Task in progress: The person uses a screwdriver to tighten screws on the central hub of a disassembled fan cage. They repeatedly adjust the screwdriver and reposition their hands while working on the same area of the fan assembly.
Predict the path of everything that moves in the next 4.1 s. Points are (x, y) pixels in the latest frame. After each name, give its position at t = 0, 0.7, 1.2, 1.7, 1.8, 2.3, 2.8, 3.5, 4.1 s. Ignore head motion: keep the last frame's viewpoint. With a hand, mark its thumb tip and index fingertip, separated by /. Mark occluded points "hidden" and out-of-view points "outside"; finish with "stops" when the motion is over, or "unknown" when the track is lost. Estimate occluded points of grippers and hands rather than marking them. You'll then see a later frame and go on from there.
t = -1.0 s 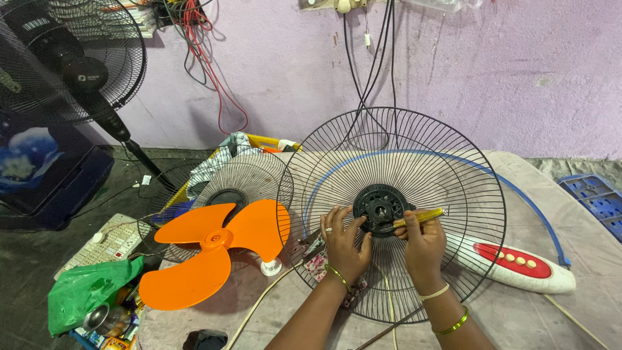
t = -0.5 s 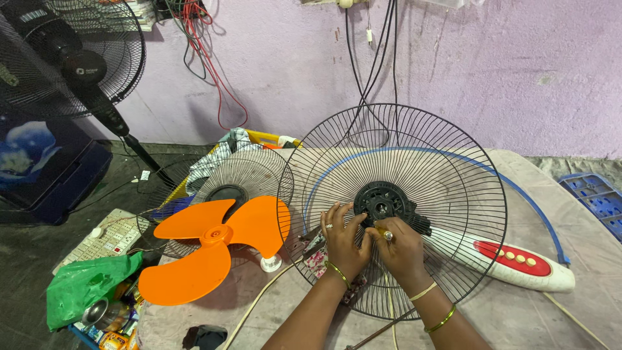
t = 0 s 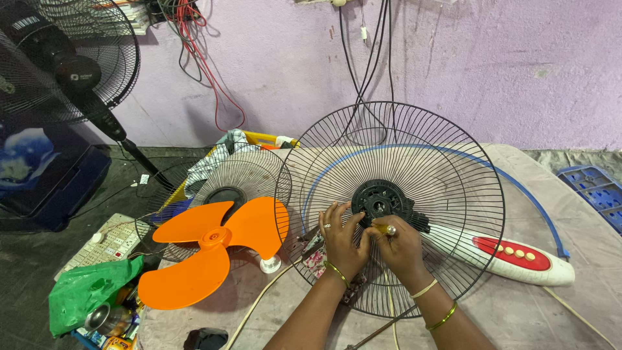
yellow-handled screwdriver: (383, 228) (409, 213) (402, 219) (431, 210) (428, 211) (404, 216) (398, 221) (374, 233) (378, 232)
left hand: (365, 232)/(362, 215) (367, 231)/(363, 215) (367, 232)/(363, 216) (370, 234)/(367, 219) (370, 234)/(368, 220) (370, 234)/(368, 220) (369, 233)/(366, 219) (370, 231)/(372, 224) (374, 233)/(373, 227)
right hand: (370, 230)/(377, 224) (401, 210)/(398, 211) (391, 217)/(390, 219) (428, 204)/(428, 199) (422, 206)/(423, 202) (390, 218)/(394, 217) (384, 220)/(388, 218) (371, 236)/(370, 222) (367, 234)/(379, 225)

